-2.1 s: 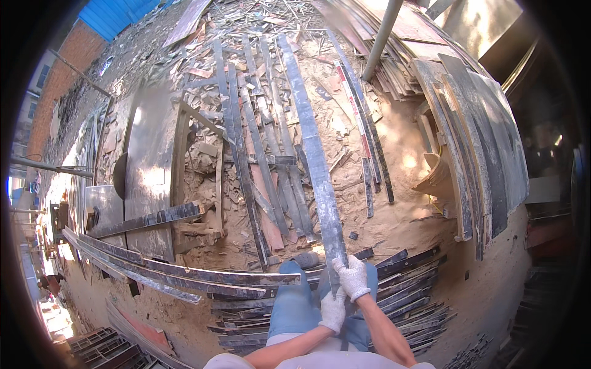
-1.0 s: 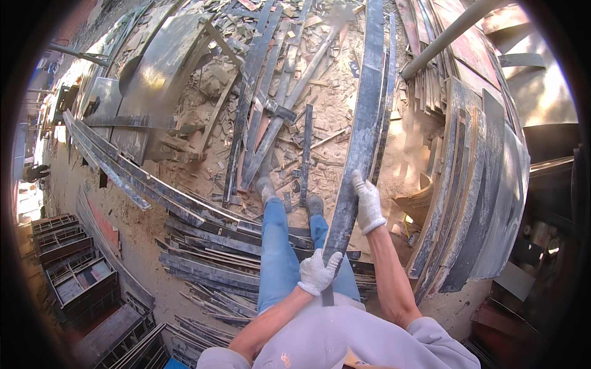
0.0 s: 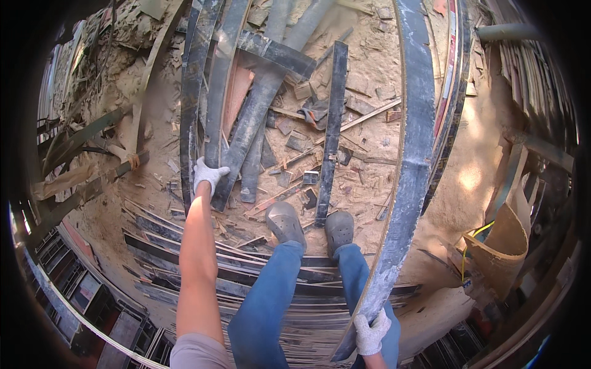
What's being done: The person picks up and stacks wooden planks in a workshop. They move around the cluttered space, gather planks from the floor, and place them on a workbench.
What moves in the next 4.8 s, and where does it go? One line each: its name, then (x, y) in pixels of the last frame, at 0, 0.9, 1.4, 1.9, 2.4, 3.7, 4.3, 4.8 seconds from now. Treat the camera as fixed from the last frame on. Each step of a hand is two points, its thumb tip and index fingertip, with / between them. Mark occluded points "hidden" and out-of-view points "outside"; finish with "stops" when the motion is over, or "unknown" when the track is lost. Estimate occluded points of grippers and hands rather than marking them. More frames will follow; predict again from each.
wide dark plywood plank: (416, 157) (483, 146) hidden hidden hidden hidden hidden hidden
left hand: (227, 166)/(205, 157) outside unknown
right hand: (355, 316)/(365, 306) (330, 353)/(294, 331) unknown

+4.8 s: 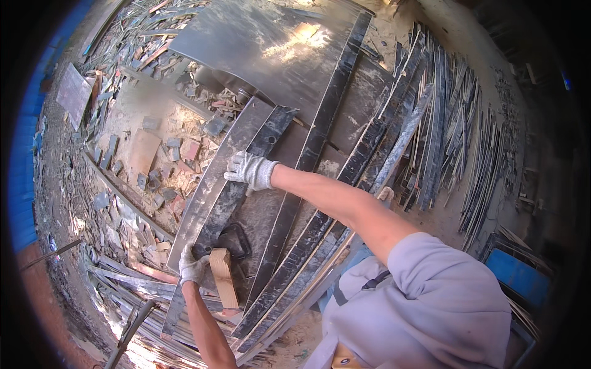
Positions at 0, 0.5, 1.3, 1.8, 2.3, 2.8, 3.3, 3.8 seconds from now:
wide dark plywood plank: (222, 210) (221, 208) (195, 195) (169, 274) (339, 284) (297, 277) (288, 286) (283, 288)
left hand: (209, 258)/(193, 243) (208, 253)/(191, 239) (189, 247)/(172, 234) (208, 304)/(159, 311) (303, 326)/(294, 325) (233, 345)/(227, 349) (219, 333)/(226, 332) (224, 332)/(225, 325)
right hand: (250, 196)/(226, 176) (249, 193)/(226, 173) (212, 170)/(196, 158) (225, 282)/(219, 249) (368, 217)/(361, 216) (285, 271)/(294, 254) (299, 283)/(286, 268) (311, 259)/(304, 255)

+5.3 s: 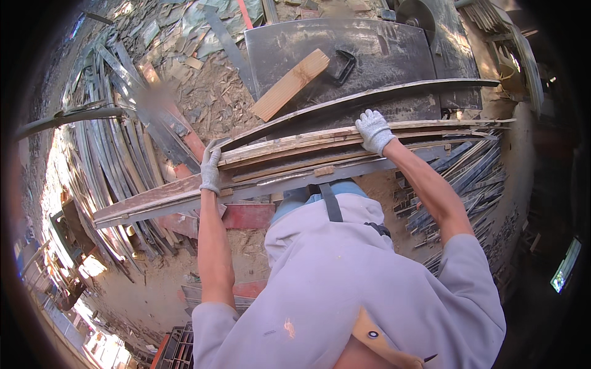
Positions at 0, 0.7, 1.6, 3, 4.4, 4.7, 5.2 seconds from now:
wide dark plywood plank: (342, 137) (330, 134) (313, 134) hidden hidden hidden hidden
long black plywood strip: (356, 99) (335, 112) (314, 119) hidden hidden hidden hidden
speckled black plywood strip: (344, 131) (332, 125) (313, 127) hidden hidden hidden hidden
narrow worn dark strip: hidden hidden (293, 166) (371, 151) (327, 66) (309, 51) (304, 28)
left hand: (217, 149)/(216, 140) (217, 147)/(217, 135) (180, 149)/(188, 141) (165, 205)/(163, 195) (164, 118)/(165, 109) (145, 108)/(148, 95) (139, 96)/(139, 79)
right hand: (365, 139)/(363, 128) (367, 129)/(355, 94) (329, 163)/(327, 152) (313, 167)/(314, 159) (350, 69)/(349, 61) (338, 55)/(336, 45) (326, 21)/(326, 15)

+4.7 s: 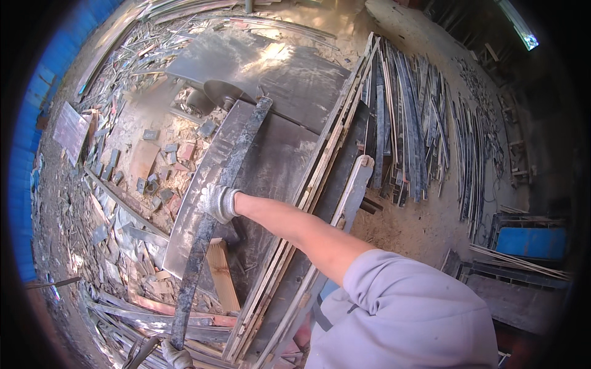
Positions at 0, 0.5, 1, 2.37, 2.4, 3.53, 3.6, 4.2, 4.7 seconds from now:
narrow worn dark strip: (211, 217) (189, 205) (157, 285) hidden hidden hidden hidden hidden hidden
peeling red and white plank: hidden hidden hidden (287, 246) (285, 247) (260, 271) (254, 270) (243, 269) (264, 308)
left hand: (171, 340)/(163, 331) (159, 337)/(147, 328) (193, 347)/(164, 336) (225, 340)/(231, 339) (225, 342)/(230, 340) outside outside outside outside/(228, 368)
right hand: (225, 209)/(216, 203) (190, 195)/(184, 190) (182, 277)/(176, 264) (289, 282)/(291, 274) (288, 280)/(287, 270) (262, 296)/(238, 297) (261, 299)/(234, 300) (255, 264)/(241, 262) (305, 250)/(284, 247)

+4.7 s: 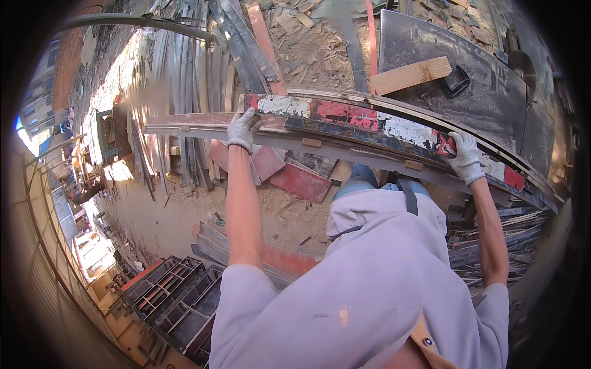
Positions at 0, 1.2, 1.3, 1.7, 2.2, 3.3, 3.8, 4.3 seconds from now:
peeling red and white plank: (379, 124) (397, 132) (399, 131) (390, 128) (414, 185) (519, 258) (569, 173) hidden
left hand: (249, 108)/(246, 106) (236, 114)/(237, 110) (238, 112)/(239, 112) (206, 89)/(211, 84) (473, 180)/(480, 176) (513, 247)/(511, 236) (541, 239)/(539, 229) (507, 254)/(502, 254)
right hand: (446, 154)/(451, 134) (424, 154)/(425, 142) (424, 155)/(425, 142) (435, 170)/(444, 155) (437, 267)/(464, 261) (471, 301)/(473, 304) (567, 237)/(571, 239) (527, 278)/(525, 278)

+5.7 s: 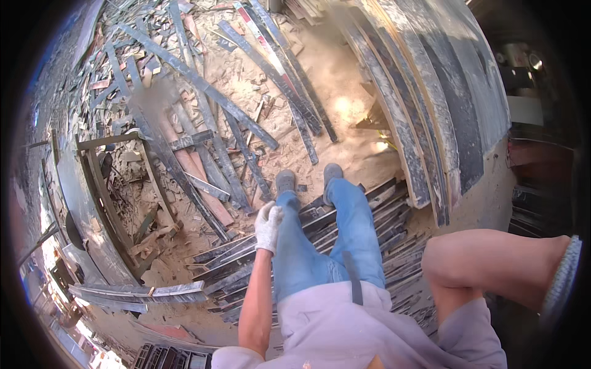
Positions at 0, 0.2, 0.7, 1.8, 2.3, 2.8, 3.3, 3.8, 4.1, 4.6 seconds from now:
red and white striped plank: (268, 51) (268, 51) (268, 51) (277, 62) (281, 66) (267, 133) (203, 227) (230, 298) (209, 314) (134, 326)
left hand: (264, 198)/(264, 193) (283, 205)/(280, 200) (297, 153)/(291, 141) (285, 157)/(275, 147) (301, 158)/(291, 148) (306, 181)/(309, 177) (311, 317)/(286, 326) (258, 365)/outside outside outside

